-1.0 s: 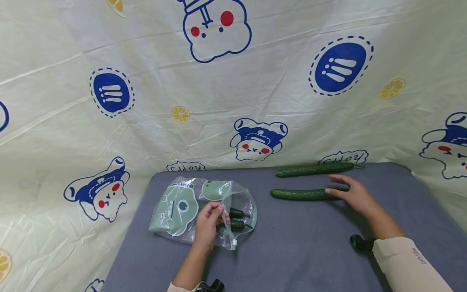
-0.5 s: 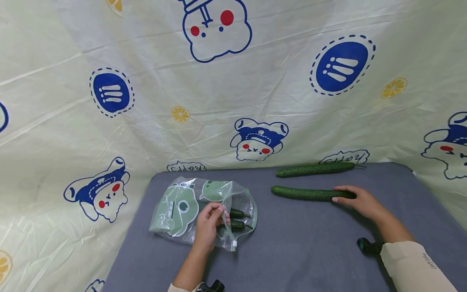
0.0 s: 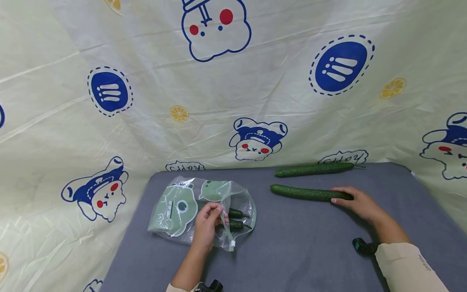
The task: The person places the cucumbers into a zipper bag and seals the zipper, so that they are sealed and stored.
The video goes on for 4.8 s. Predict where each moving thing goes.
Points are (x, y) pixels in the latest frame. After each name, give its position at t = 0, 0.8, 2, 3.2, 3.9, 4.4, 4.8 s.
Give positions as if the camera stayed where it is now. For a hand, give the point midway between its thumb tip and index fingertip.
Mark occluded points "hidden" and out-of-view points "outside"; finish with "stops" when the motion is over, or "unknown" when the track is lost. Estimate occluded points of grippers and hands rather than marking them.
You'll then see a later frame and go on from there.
green cucumber: (312, 195) (311, 194) (300, 200) (277, 207) (264, 207) (252, 206) (244, 205)
right hand: (336, 192) (336, 193) (327, 199) (305, 204) (293, 203) (283, 203) (275, 203)

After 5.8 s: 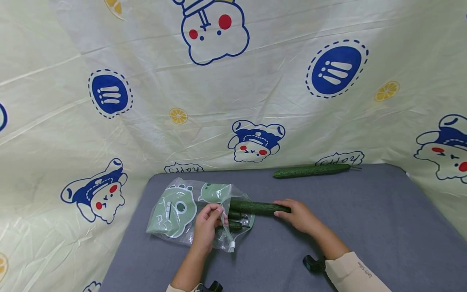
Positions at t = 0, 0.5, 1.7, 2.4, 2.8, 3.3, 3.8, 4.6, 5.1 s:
green cucumber: (250, 208) (239, 205) (234, 204) (219, 203) (212, 201) stops
right hand: (281, 206) (269, 204) (264, 204) (250, 202) (245, 200) (244, 201) (245, 205) (248, 207) (254, 200)

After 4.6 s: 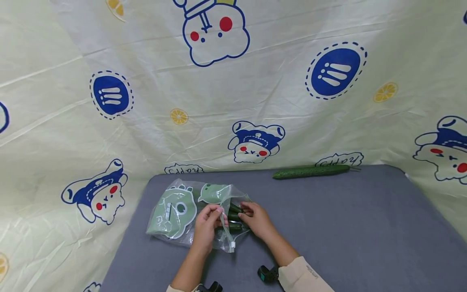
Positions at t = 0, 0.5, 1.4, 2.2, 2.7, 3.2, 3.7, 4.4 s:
green cucumber: (312, 171) (312, 171) (312, 171) (312, 171) (312, 171) (312, 171) (313, 173) (314, 180)
right hand: (248, 208) (254, 201) (279, 183) (299, 169) (310, 163) (315, 163) (320, 170) (334, 177)

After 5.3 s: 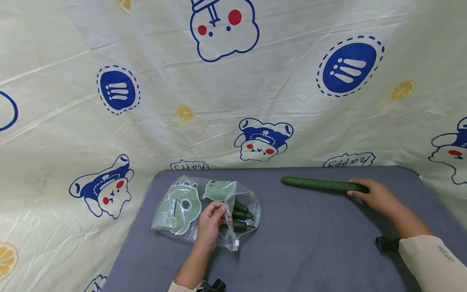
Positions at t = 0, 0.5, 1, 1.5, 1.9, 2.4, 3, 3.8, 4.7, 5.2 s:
green cucumber: (325, 186) (323, 188) (318, 193) (306, 203) (294, 210) (280, 212) (271, 212) (256, 209) (254, 209) (243, 207)
right hand: (352, 185) (352, 189) (347, 195) (335, 204) (325, 210) (312, 211) (302, 210) (286, 209) (286, 212) (273, 210)

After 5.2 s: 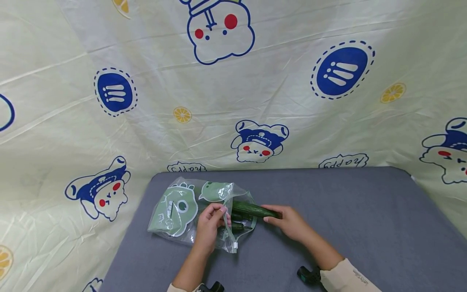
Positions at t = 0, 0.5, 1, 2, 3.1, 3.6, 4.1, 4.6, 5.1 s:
clear zipper bag with green print: (201, 213) (202, 213) (201, 213) (202, 213) (202, 213) (202, 213) (202, 212) (203, 208) (207, 205)
green cucumber: (240, 208) (238, 208) (233, 207) (217, 206) (215, 206) (215, 206) hidden hidden hidden
left hand: (235, 208) (233, 207) (233, 207) (235, 207) (233, 207) (233, 207) (232, 204) (233, 190) (227, 174)
right hand: (270, 211) (270, 212) (273, 214) (251, 205) (253, 198) (265, 186) (271, 188) (275, 189) (267, 190)

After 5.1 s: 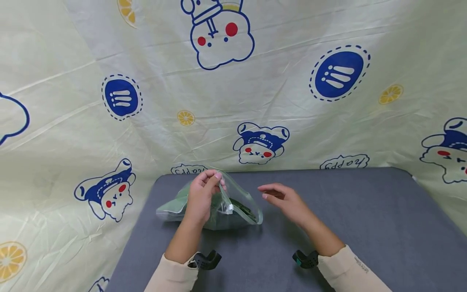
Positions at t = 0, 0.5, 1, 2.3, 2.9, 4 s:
clear zipper bag with green print: (210, 204) (236, 195) (250, 181) (267, 180) stops
left hand: (229, 174) (225, 155) (222, 143) (220, 153) (229, 140) (241, 138)
right hand: (268, 190) (268, 175) (286, 141) (324, 126) (325, 125) (253, 132)

